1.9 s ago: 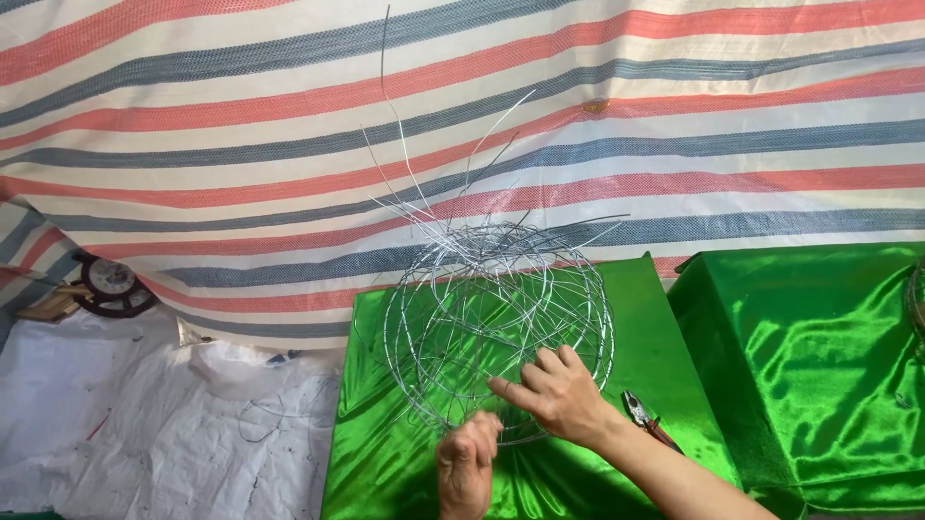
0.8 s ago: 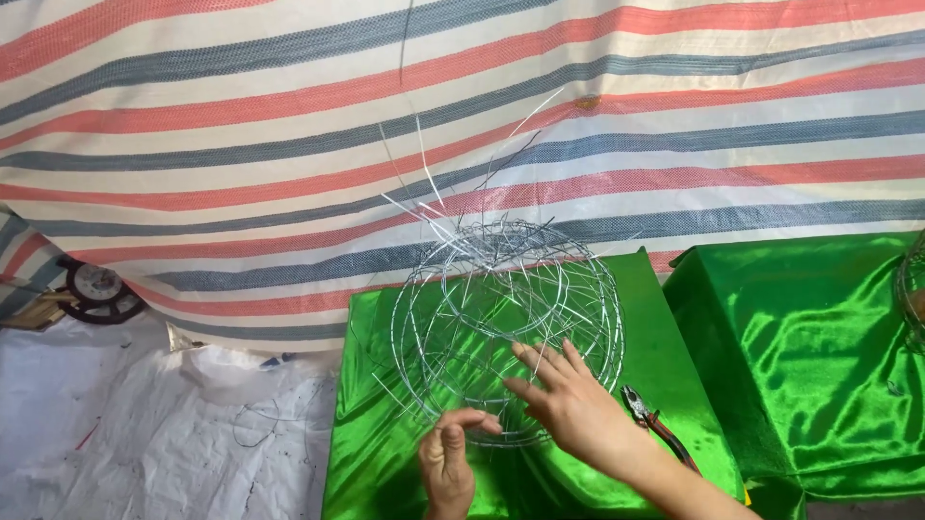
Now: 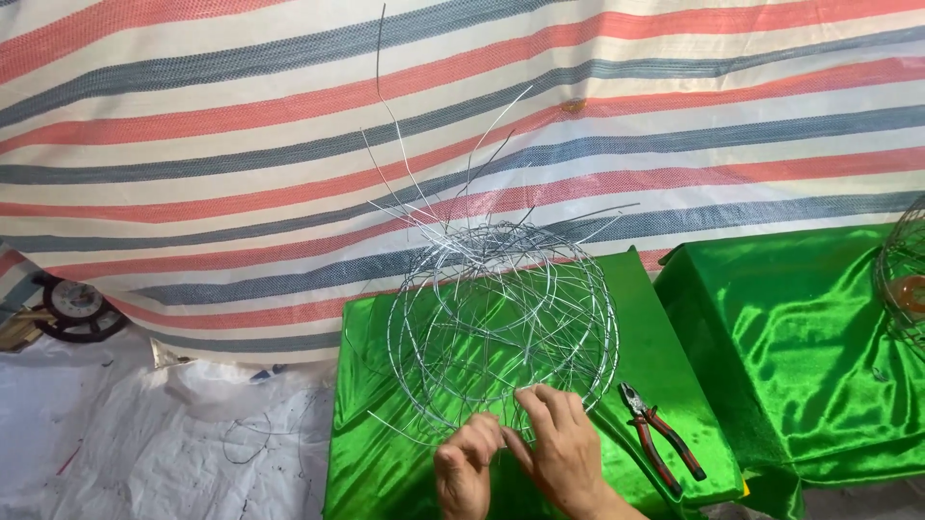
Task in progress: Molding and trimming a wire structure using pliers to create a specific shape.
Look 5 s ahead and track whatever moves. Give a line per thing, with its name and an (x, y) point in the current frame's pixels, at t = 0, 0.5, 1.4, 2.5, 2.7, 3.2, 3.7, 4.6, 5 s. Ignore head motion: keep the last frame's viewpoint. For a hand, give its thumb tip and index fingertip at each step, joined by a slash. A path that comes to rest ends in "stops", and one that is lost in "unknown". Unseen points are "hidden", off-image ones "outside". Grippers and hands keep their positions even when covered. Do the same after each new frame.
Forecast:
left hand: (442, 456)/(486, 469) (444, 454)/(482, 472) (511, 407)/(493, 368) (506, 414)/(489, 375) (515, 407)/(494, 376) (519, 405)/(507, 375) (514, 403)/(502, 394) (510, 400)/(495, 382) (507, 396)/(494, 380)
right hand: (503, 427)/(523, 394) (506, 420)/(520, 411) (629, 441)/(642, 419) (507, 408)/(518, 392) (516, 403)/(519, 389) (515, 398)/(522, 380) (507, 395)/(520, 391) (521, 391)/(508, 373) (525, 397)/(507, 374)

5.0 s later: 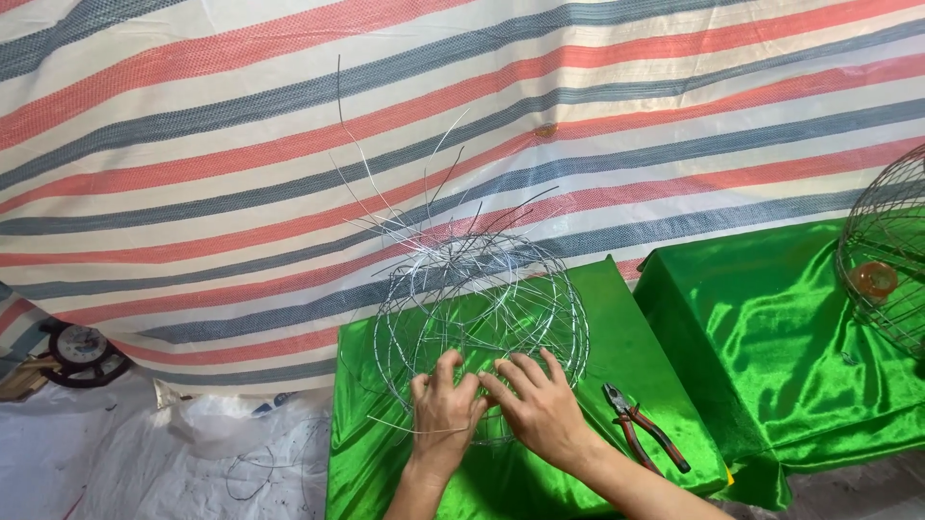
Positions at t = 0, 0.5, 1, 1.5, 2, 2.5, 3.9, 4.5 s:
red-handled pliers: (636, 423) (636, 423) (636, 423) (626, 411) (628, 416) (624, 415) (537, 381) (531, 378)
right hand: (504, 397)/(485, 375) (497, 391)/(483, 373) (496, 396)/(476, 370) (613, 434)/(633, 421) (632, 440)/(646, 442) (616, 433)/(635, 439) (578, 405)/(561, 400) (570, 396)/(557, 402)

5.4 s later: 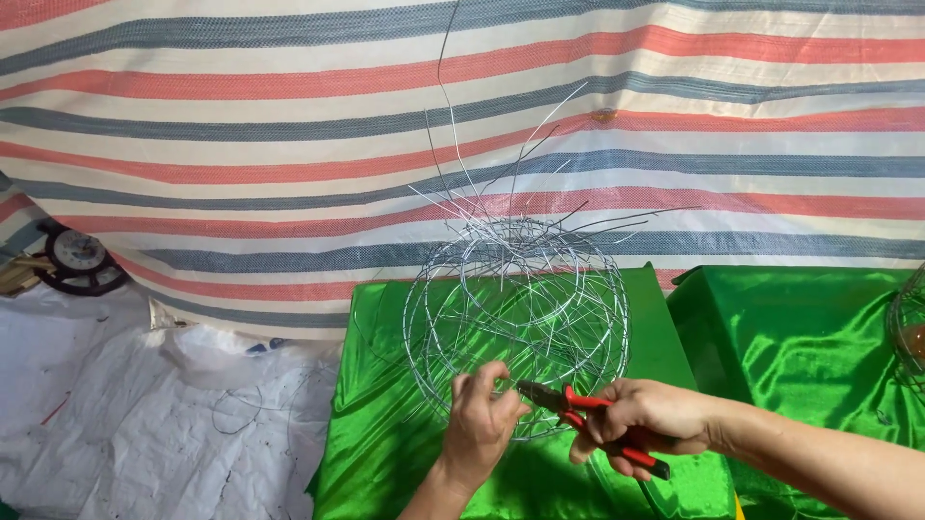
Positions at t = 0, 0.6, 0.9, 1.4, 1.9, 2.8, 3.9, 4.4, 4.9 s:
red-handled pliers: (581, 415) (615, 461) (632, 453) (640, 458) stops
left hand: (531, 402)/(512, 407) (523, 399)/(510, 389) (526, 399)/(518, 391) (519, 403)/(515, 395) (514, 408)/(514, 402) (501, 415)/(511, 453) (477, 369)/(494, 415) (486, 347)/(499, 385) (518, 334)/(527, 339)
right hand: (607, 438)/(605, 436) (641, 512)/(625, 509) (628, 490)/(640, 481) (530, 405)/(546, 399) (515, 394)/(539, 375) (524, 382)/(542, 399) (511, 389)/(516, 413) (500, 404)/(511, 385) (489, 394)/(514, 409)

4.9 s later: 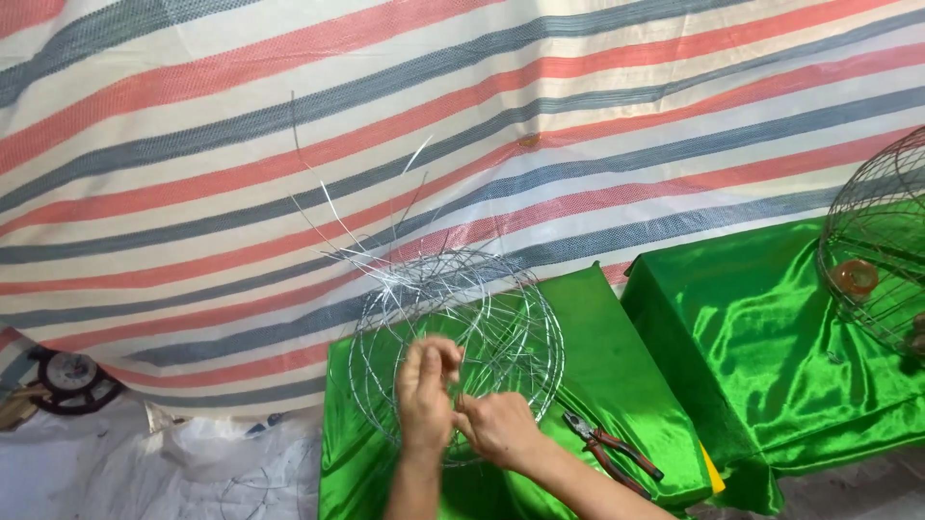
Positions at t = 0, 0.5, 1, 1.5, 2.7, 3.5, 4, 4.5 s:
red-handled pliers: (604, 445) (604, 445) (604, 445) (604, 445) (556, 515) (479, 462) (477, 463) (521, 479)
left hand: (436, 352)/(447, 355) (446, 354)/(458, 327) (455, 390)/(449, 353) (468, 382)/(464, 375) (468, 401)/(462, 404) (459, 396)/(460, 394) (464, 398)/(463, 396) (468, 390)/(470, 394)
right hand: (447, 416)/(476, 425) (446, 416)/(467, 422) (494, 411)/(484, 400) (486, 406)/(484, 406) outside (507, 507)/(461, 466) (489, 508)/(477, 490) outside/(498, 492)

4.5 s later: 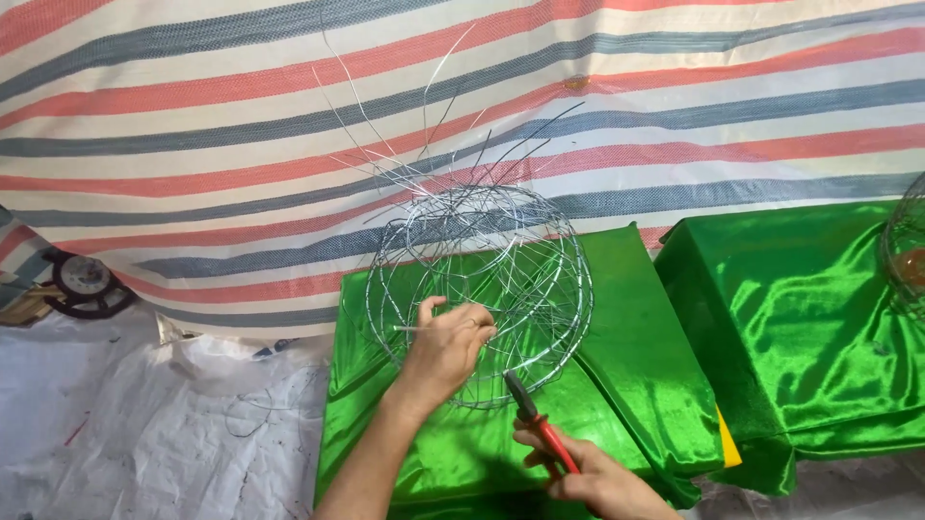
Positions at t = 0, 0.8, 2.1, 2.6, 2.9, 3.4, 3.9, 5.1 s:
red-handled pliers: (542, 426) (536, 323) (544, 306) (560, 318) (558, 322) (549, 403) (562, 356) (530, 336)
left hand: (495, 330)/(496, 335) (493, 317)/(492, 329) (490, 315)/(496, 324) (496, 312)/(499, 317) (497, 314)/(498, 312) (499, 332)/(494, 332) (501, 326)/(503, 328) (503, 334)/(504, 344)
right hand: (557, 492)/(514, 435) (616, 327)/(544, 324) (596, 312)/(568, 314) (583, 338)/(551, 310) (586, 343)/(551, 315) (558, 428)/(541, 392) (617, 391)/(572, 369) (546, 363)/(569, 326)

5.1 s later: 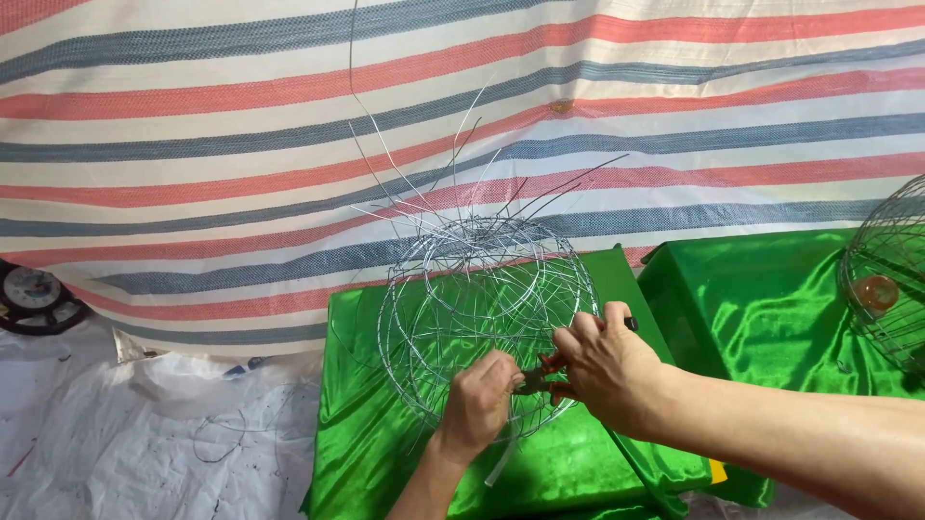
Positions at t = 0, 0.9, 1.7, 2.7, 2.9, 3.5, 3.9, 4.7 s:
round silver wire frame: (488, 326) (488, 326) (487, 327) (495, 322) (498, 321) (503, 318) stops
red-handled pliers: (549, 376) (548, 367) (558, 372) (581, 402) (566, 422) (544, 423) (590, 392) (597, 405)
left hand: (515, 369)/(516, 379) (517, 363)/(517, 374) (519, 363)/(517, 373) (521, 359)/(521, 364) (522, 360)/(523, 364) (515, 362)/(510, 367) (515, 362)/(507, 366) (499, 402)/(491, 384)
right hand: (558, 397)/(577, 359) (596, 380)/(566, 350) (570, 387)/(570, 366) (638, 445)/(593, 408) (596, 498)/(548, 430) (578, 500)/(530, 430) (630, 413)/(601, 388) (652, 427)/(607, 402)

